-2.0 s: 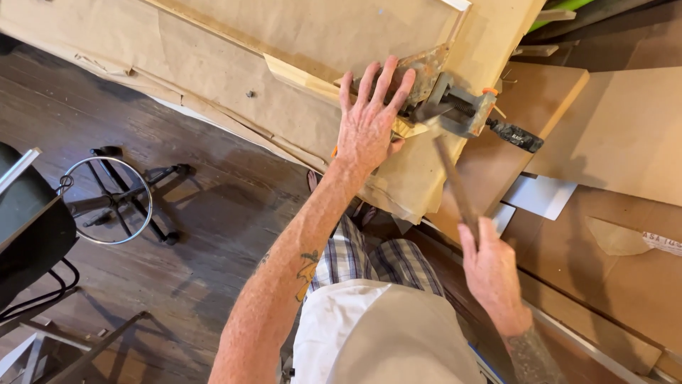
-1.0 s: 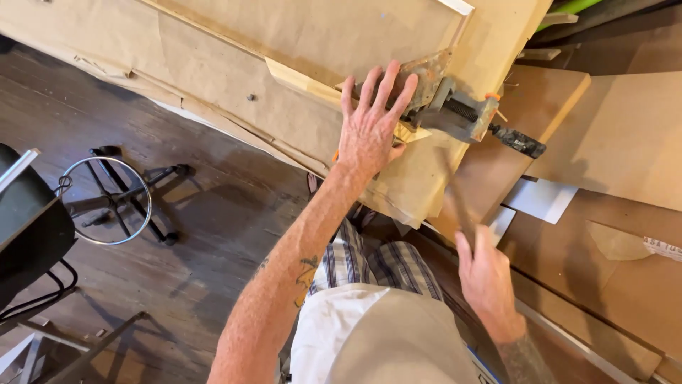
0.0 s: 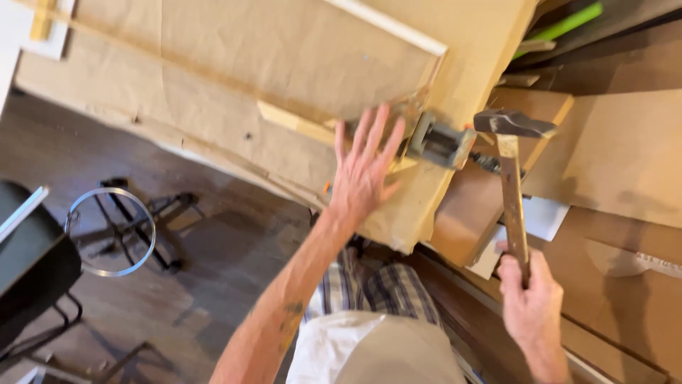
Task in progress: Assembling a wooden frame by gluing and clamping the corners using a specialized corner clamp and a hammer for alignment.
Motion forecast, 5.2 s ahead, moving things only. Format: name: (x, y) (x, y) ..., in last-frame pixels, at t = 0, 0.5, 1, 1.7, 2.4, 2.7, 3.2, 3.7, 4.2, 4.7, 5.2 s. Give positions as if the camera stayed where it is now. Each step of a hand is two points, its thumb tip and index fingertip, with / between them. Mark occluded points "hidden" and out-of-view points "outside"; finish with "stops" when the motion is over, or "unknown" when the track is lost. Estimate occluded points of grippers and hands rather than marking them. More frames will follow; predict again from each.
hammer with wooden handle: (511, 187) (494, 12) (505, 6) (509, 1) stops
gray corner clamp with black screw handles: (432, 142) (432, 142) (432, 142) (403, 164) (406, 166) (411, 166) (413, 164) (408, 165) stops
left hand: (400, 183)/(399, 118) (408, 199)/(405, 149) (342, 218)/(339, 228) (356, 233)/(340, 254) (364, 250)/(336, 265) (354, 256)/(332, 249) (329, 243)/(349, 254) (350, 260)/(332, 258) (326, 250)/(347, 269) (345, 265)/(328, 263) (324, 245)/(351, 264)
right hand: (512, 257)/(501, 248) (517, 33)/(530, 23) (534, 32)/(537, 28) (465, 177)/(483, 163) (483, 166)/(504, 171) (513, 156)/(498, 196) (515, 175)/(504, 178) (511, 162)/(501, 189) (505, 186)/(513, 171) (515, 161)/(504, 181) (513, 182)/(519, 164)

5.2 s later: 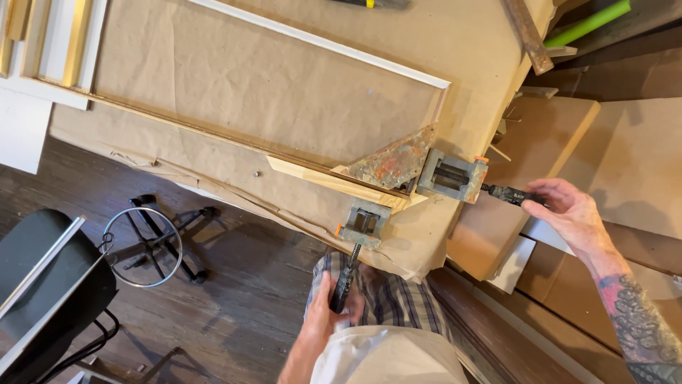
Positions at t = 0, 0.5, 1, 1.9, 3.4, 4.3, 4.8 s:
long rectangular wooden frame: (240, 81) (240, 81) (240, 81) (240, 81) (235, 78) (235, 63) (233, 69)
paint-spattered triangular block: (394, 162) (394, 162) (402, 156) (342, 115) stops
gray corner clamp with black screw handles: (411, 192) (419, 184) (420, 182) (399, 182) stops
left hand: (332, 274)/(359, 292) (375, 191)/(362, 154) (401, 180)/(383, 131) (132, 116)/(132, 124) (84, 92)/(77, 93) (256, 171)/(277, 168) (274, 156)/(285, 146)
right hand: (524, 207)/(530, 188) (511, 194)/(514, 182) (512, 188)/(510, 183) (454, 97)/(463, 71) (459, 102)/(465, 86) (487, 149)/(490, 133) (451, 88)/(449, 76)

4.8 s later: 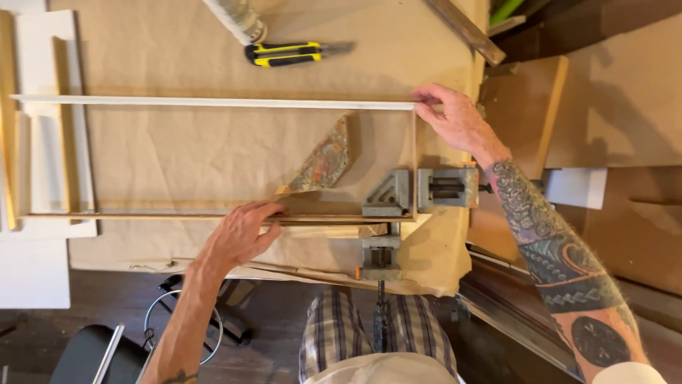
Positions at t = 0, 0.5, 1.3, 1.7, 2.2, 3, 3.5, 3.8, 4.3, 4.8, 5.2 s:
long rectangular wooden frame: (213, 160) (229, 162) (196, 146) (160, 114) outside outside outside outside outside outside (284, 313)
left hand: (275, 220)/(283, 207) (271, 225)/(279, 214) (197, 205)/(201, 192) (23, 190)/(60, 150) unknown
right hand: (417, 105)/(412, 93) (413, 114)/(402, 98) (441, 83)/(416, 83) (447, 77)/(438, 42) (479, 118)/(464, 39) (512, 359)/(490, 321) outside/(666, 342) unknown

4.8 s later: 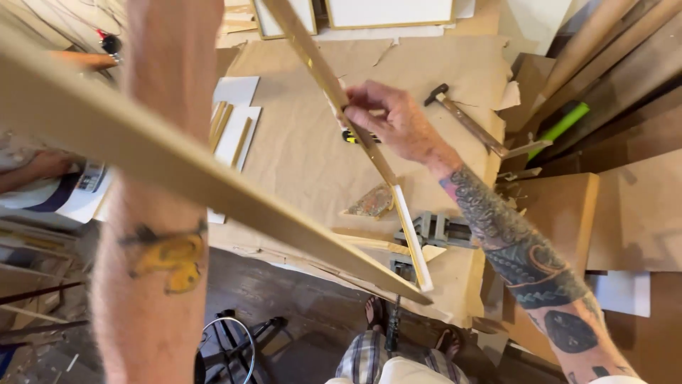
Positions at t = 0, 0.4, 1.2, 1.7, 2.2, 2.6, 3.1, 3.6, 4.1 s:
long rectangular wooden frame: (277, 171) (343, 191) (322, 180) (305, 184) (301, 188) (301, 186) (309, 189) stops
yellow and black utility knife: (352, 137) (352, 137) (352, 137) (352, 137) (352, 137) (364, 138) (460, 124) (473, 296) (443, 296)
left hand: (95, 230)/outside (234, 151)/(173, 117) (286, 198)/(267, 202) (297, 204)/(279, 207) (293, 209)/(278, 212) (293, 211)/(282, 214) (314, 230)/(304, 224) (401, 268)/(405, 256) (398, 267)/(409, 258)
right hand: (346, 113)/(338, 96) (415, 126)/(406, 116) (352, 145)/(349, 141) (356, 151)/(352, 147) (355, 160)/(351, 155) (369, 142)/(367, 141) (424, 149)/(438, 143) (452, 279)/(468, 275) (436, 287)/(435, 269)

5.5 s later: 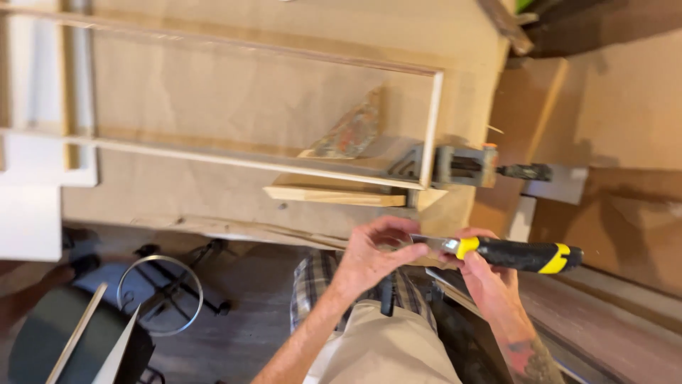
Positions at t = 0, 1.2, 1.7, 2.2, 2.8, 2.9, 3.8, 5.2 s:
long rectangular wooden frame: (213, 101) (213, 101) (236, 108) (233, 112) (233, 118) (250, 121) (251, 123) (254, 128)
yellow and black utility knife: (511, 255) outside outside stops
left hand: (424, 250)/(412, 221) (219, 192)/(215, 182) (214, 168)/(225, 157) (209, 180)/(232, 167) (230, 186)/(241, 173) (228, 188)/(238, 173) (84, 179)/(64, 177) (79, 181)/(76, 177)
right hand: (466, 250)/(460, 235) (417, 13)/outside (410, 76)/(402, 64) (415, 74)/(405, 65) (411, 81)/(401, 74) (409, 81)/(397, 74) (410, 84)/(404, 64) (420, 87)/(410, 72)

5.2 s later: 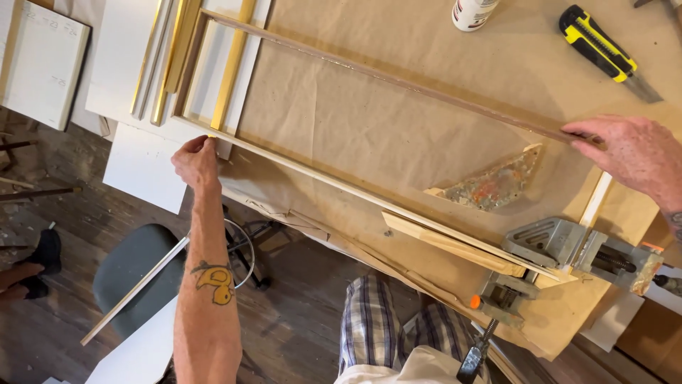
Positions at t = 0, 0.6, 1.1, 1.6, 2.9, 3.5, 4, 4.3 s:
long rectangular wooden frame: (373, 139) (387, 136) (426, 149) (415, 149) (375, 136) (373, 139) (393, 141) (406, 145)
paint-spattered triangular block: (496, 185) (496, 185) (569, 228) (566, 239) (556, 251) (544, 250) (566, 250) (557, 247)
pale mitered wood strip: (453, 245) (453, 245) (453, 245) (453, 245) (453, 245) (453, 245) (471, 251) (488, 259)
left hand: (209, 145)/(207, 140) (451, 172)/(454, 150) (543, 215)/(554, 195) (545, 228)/(552, 209) (439, 239)/(463, 231) (433, 245)/(459, 235) (459, 253)/(474, 253) (498, 272)/(507, 274)
right hand: (575, 148)/(567, 128) (640, 180)/(642, 157) (622, 175)/(643, 140) (590, 171)/(601, 144) (550, 278)/(539, 228) (542, 273)/(532, 232) (584, 262)/(580, 230) (570, 261)/(557, 241)

